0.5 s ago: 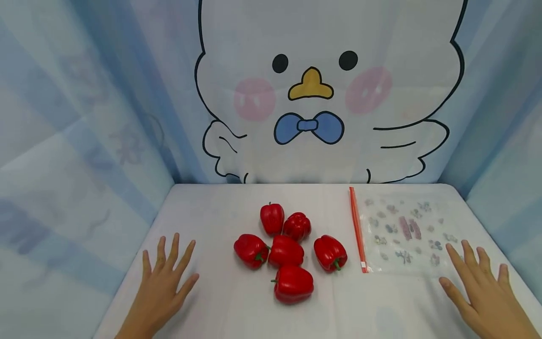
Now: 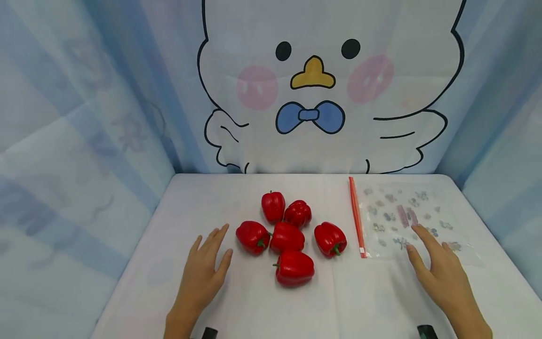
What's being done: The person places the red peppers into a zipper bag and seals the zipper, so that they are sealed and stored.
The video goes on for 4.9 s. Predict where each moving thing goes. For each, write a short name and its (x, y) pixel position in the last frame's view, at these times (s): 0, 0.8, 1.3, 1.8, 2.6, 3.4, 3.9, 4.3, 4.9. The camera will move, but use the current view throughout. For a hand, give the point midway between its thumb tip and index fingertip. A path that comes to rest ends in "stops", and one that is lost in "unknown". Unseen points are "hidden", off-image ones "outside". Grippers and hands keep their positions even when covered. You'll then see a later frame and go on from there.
left hand: (233, 237) (300, 226) (342, 217) (370, 222) (376, 228) (379, 221) (379, 224) stops
right hand: (410, 234) (373, 232) (365, 233) (375, 237) (392, 241) (394, 236) (400, 233) (409, 231) (403, 235)

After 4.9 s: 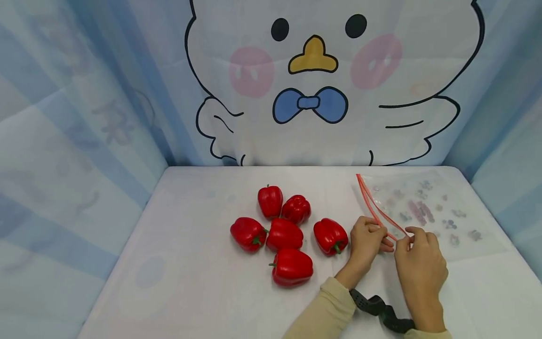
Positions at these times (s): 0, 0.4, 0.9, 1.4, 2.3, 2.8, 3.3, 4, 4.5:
left hand: (383, 224) (383, 223) (389, 230) (392, 236) (358, 232) (349, 237) (343, 240) (339, 237) (341, 233)

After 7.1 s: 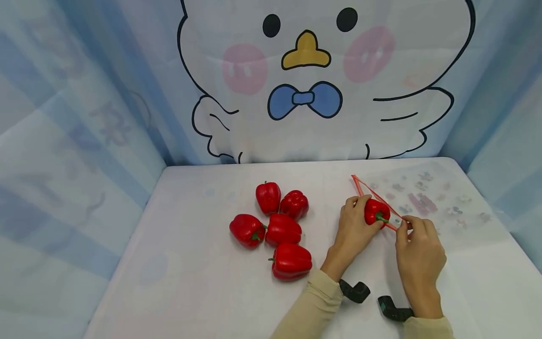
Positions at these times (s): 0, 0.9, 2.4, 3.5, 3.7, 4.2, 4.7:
red bell pepper: (376, 213) (378, 204) (379, 193) (382, 186) (383, 186) (382, 192) (381, 192)
left hand: (376, 208) (379, 203) (375, 192) (373, 187) (373, 188) (368, 193) (370, 203)
right hand: (405, 220) (404, 218) (400, 217) (395, 218) stops

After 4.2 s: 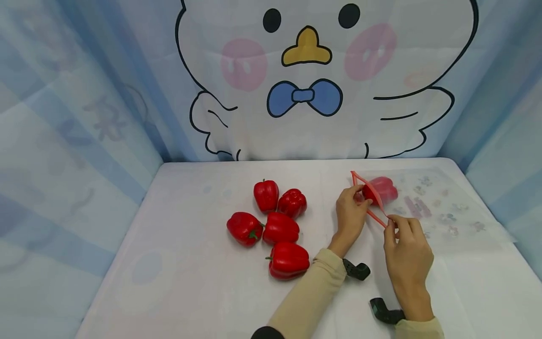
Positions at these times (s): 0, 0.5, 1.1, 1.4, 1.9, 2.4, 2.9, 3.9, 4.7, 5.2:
left hand: (367, 192) (369, 202) (367, 214) (358, 228) (335, 249) (304, 245) (297, 251) (294, 265) (298, 271) (299, 272)

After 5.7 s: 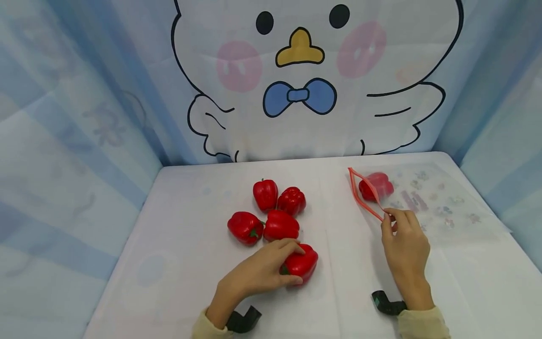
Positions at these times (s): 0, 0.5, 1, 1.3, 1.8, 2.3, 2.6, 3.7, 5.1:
red bell pepper: (299, 264) (318, 245) (330, 224) (343, 216) (352, 203) (359, 200) (363, 205) (366, 204) (383, 202)
left hand: (305, 267) (313, 238) (320, 217) (334, 208) (345, 193) (354, 191) (361, 195) (359, 207) (374, 204)

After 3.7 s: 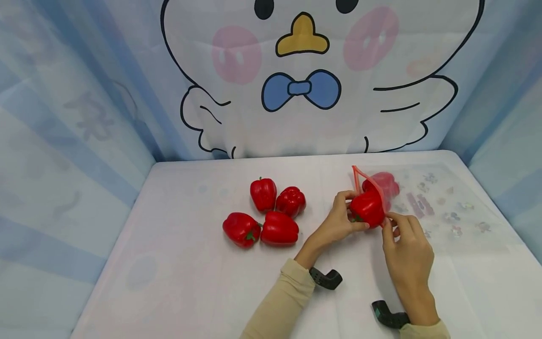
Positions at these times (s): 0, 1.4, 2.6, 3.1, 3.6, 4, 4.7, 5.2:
red bell pepper: (370, 206) (388, 204) (395, 209) (396, 213) stops
left hand: (363, 209) (378, 206) (379, 208) (379, 213) (377, 212) (367, 214) (347, 228) (315, 224)

